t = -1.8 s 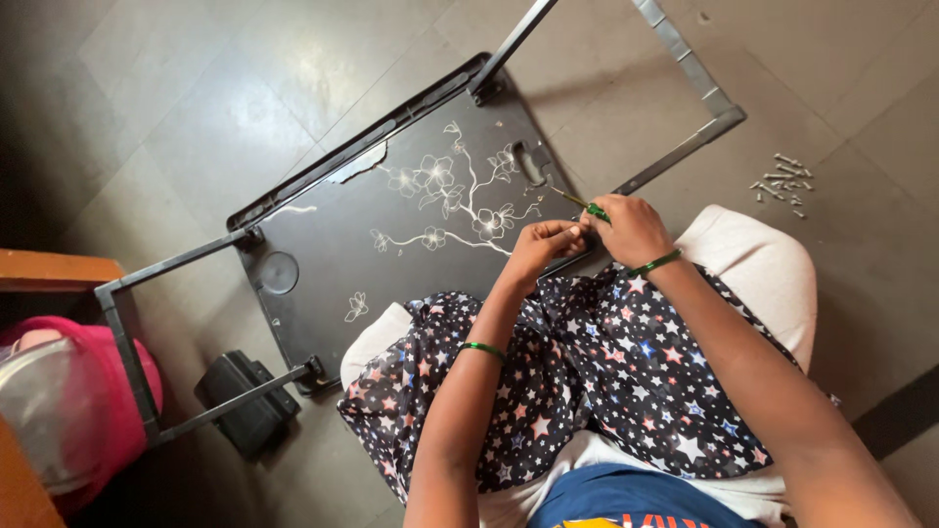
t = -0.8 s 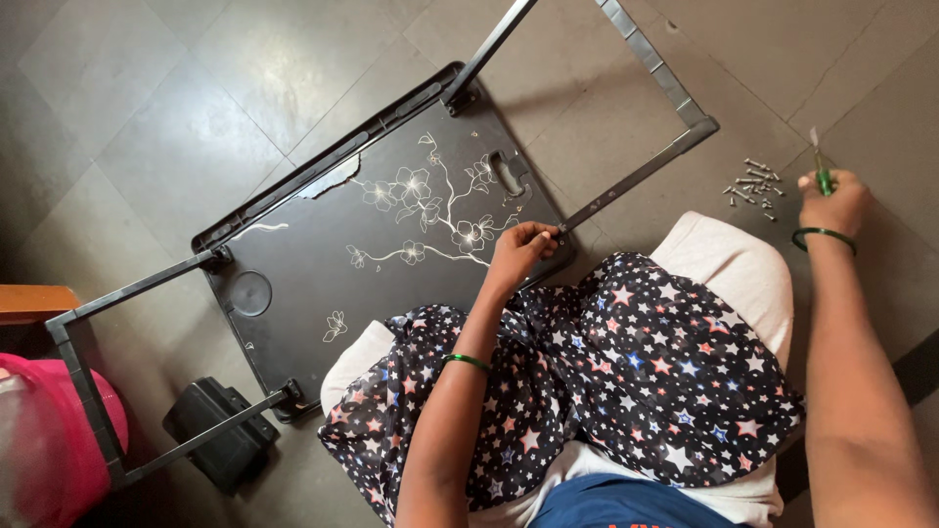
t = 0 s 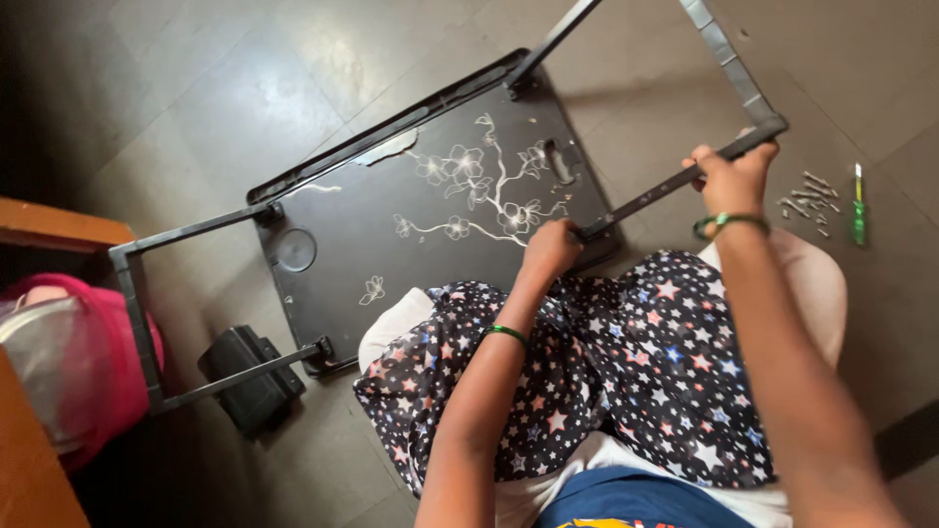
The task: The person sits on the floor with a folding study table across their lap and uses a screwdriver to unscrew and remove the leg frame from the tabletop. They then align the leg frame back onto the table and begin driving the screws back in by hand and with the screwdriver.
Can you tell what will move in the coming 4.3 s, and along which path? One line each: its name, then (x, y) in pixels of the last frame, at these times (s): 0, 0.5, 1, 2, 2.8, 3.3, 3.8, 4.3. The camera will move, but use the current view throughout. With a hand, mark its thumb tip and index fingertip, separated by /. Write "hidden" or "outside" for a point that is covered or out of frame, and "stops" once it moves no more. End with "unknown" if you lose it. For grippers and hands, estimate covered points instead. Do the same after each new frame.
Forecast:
black U-shaped leg frame: (729, 62) (559, 97) (465, 124) (417, 159) (690, 70) (660, 110) (636, 116) (720, 102)
left hand: (580, 245)/(577, 228) (606, 218)/(605, 216) (571, 209)/(579, 204) (546, 221)/(539, 228) (534, 243)/(510, 207) stops
right hand: (699, 147)/(741, 126) (604, 200)/(593, 179) (597, 227)/(592, 220) (584, 228)/(572, 208) (716, 111)/(707, 144) (674, 154)/(718, 160) (671, 131)/(654, 135) (730, 107)/(694, 103)

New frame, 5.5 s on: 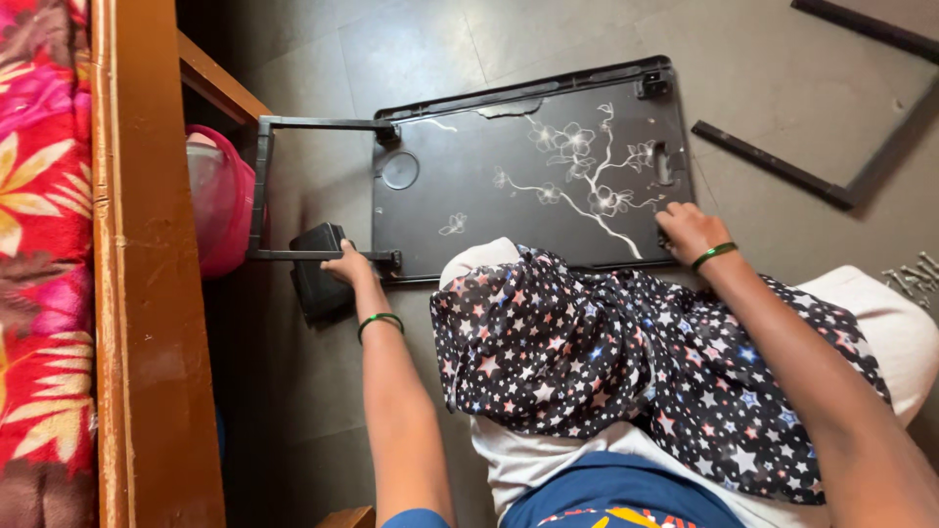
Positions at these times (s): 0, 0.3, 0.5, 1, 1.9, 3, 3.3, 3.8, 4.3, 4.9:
black tabletop with white flower pattern: (530, 175) (569, 147) (615, 134) (626, 134) (619, 125) (633, 129) (636, 129) (608, 109) (596, 105) (593, 106)
black U-shaped leg frame: (260, 188) (289, 166) (325, 144) (340, 145) (454, 47) outside (884, 4) (919, 24) (852, 41) (852, 41)
left hand: (338, 226)/(311, 253) (384, 213)/(381, 221) (444, 209)/(443, 223) (450, 211)/(441, 202) (551, 160)/(551, 150) (697, 195)/(696, 187) (683, 218)/(685, 211) (646, 185)/(643, 187) (520, 178)/(521, 169) (447, 179)/(445, 166)
right hand: (669, 235)/(661, 220) (717, 211)/(710, 189) (768, 189)/(762, 180) (695, 188)/(695, 167) (675, 153)/(671, 139) (843, 136)/(853, 129) (865, 145)/(877, 134) (875, 152)/(891, 141) (816, 144)/(855, 133) (712, 173)/(724, 151)

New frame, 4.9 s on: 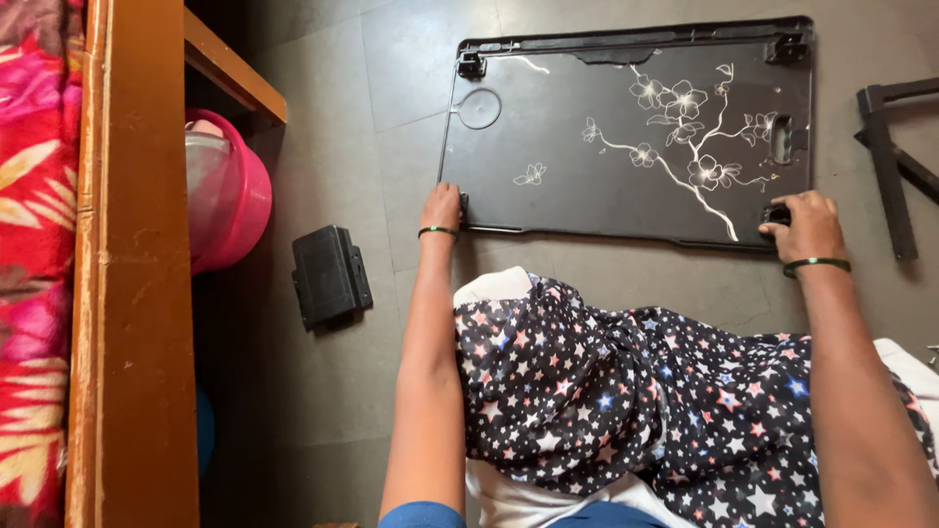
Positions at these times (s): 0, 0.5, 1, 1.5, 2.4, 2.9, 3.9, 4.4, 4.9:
black tabletop with white flower pattern: (628, 135) (641, 140) (676, 185) (677, 126) (677, 146) (660, 191) (621, 217) (613, 217) (619, 213)
left hand: (460, 200)/(459, 186) (457, 206)/(455, 194) (405, 178)/(407, 174) (541, 36)/(535, 44) (598, 24)/(577, 35) (555, 161)/(549, 118) (554, 269)/(555, 245) (591, 331)/(591, 326) (570, 333)/(563, 325)
right hand: (753, 222)/(770, 199) (806, 206)/(825, 193) outside outside (581, 69)/(645, 59) (627, 183)/(622, 154) (590, 309)/(591, 306) (589, 305)/(593, 312) (590, 301)/(593, 305)

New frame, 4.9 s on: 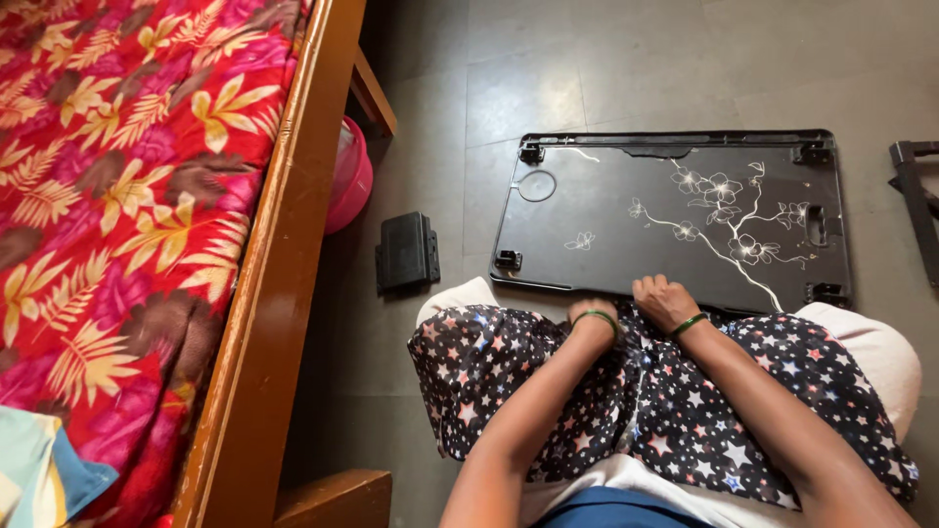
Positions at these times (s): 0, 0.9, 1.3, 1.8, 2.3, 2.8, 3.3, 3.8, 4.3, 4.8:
black U-shaped leg frame: (918, 148) (918, 148) (918, 148) (918, 148) (918, 148) (918, 148) (918, 148) (918, 148) (918, 148) outside
left hand: (616, 320)/(610, 316) (631, 278)/(631, 277) (625, 273)/(630, 271) (629, 287)/(633, 285) (600, 283)/(597, 282) (613, 259)/(586, 224) (614, 252)/(583, 223) (615, 254)/(585, 225) stops
right hand: (639, 284)/(642, 288) (653, 275)/(650, 275) (647, 286)/(647, 278) (638, 352)/(642, 351) (634, 344)/(640, 345) (618, 261)/(630, 242) (640, 211)/(667, 172) (668, 250)/(689, 212) (874, 212)/outside (872, 209)/(906, 195)

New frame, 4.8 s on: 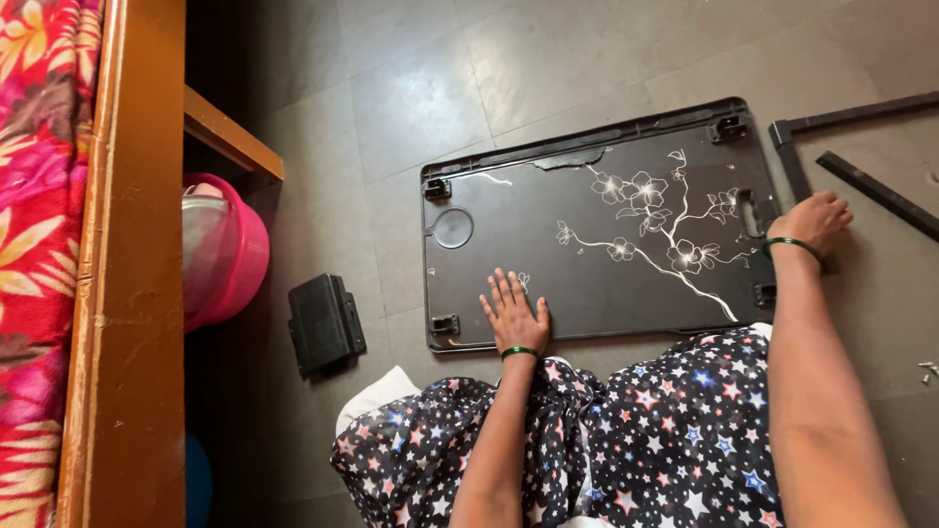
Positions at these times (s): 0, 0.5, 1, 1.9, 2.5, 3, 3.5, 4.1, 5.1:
black U-shaped leg frame: (866, 111) (719, 45) (508, 195) (484, 213) (491, 211) (490, 213) (487, 200) (501, 206) (521, 258)
left hand: (541, 299)/(507, 270) (541, 298)/(506, 268) (541, 298)/(505, 269) (542, 300)/(512, 281) (541, 301)/(512, 281) (542, 298)/(512, 281) (546, 273)/(511, 236) (588, 281)/(577, 267) (473, 328)/(440, 304)
right hand: (800, 205)/(834, 187) (765, 178)/(762, 149) (619, 237)/(604, 224) (611, 236)/(598, 219) (653, 255)/(649, 234) (645, 257)/(645, 234) (634, 243)/(642, 244) (637, 240)/(636, 235) (578, 311)/(579, 321)

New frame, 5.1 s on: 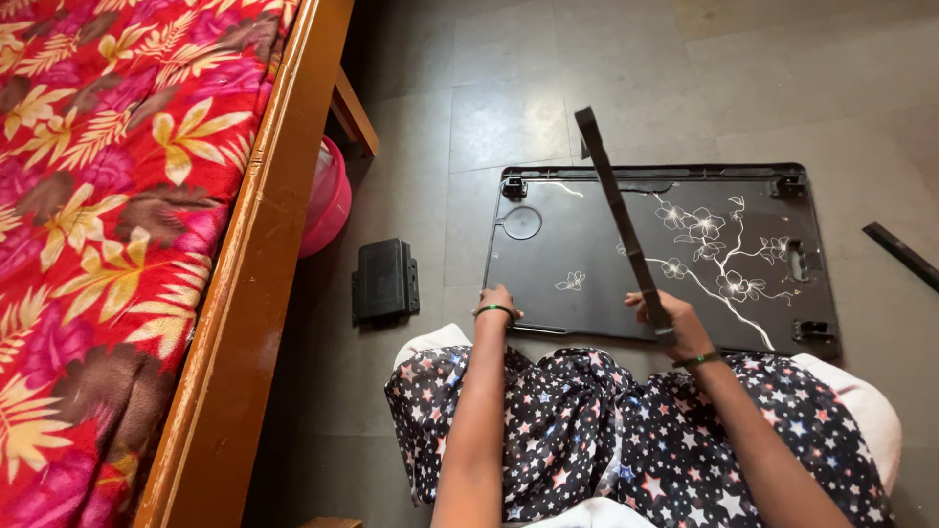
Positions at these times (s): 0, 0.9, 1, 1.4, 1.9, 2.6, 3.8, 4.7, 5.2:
black tabletop with white flower pattern: (657, 257) (731, 240) (735, 238) (712, 247) stops
black U-shaped leg frame: (622, 220) (720, 194) (712, 199) (647, 209) (647, 181) (628, 184) (584, 188) (612, 192) (628, 194)
left hand: (527, 313)/(499, 287) (589, 317)/(572, 304) (587, 317)/(577, 304) (576, 322)/(576, 308) (575, 332)/(575, 312) (574, 336)/(572, 316) (573, 337)/(573, 319) (603, 308)/(614, 290) (603, 310)/(612, 301)
right hand: (637, 304)/(635, 313) (654, 318)/(654, 316) (653, 317)/(654, 319) (621, 318)/(621, 325) (610, 306)/(612, 303) (605, 305)/(602, 302) (592, 306)/(582, 298) (569, 198)/(576, 170) (567, 180)/(559, 174)

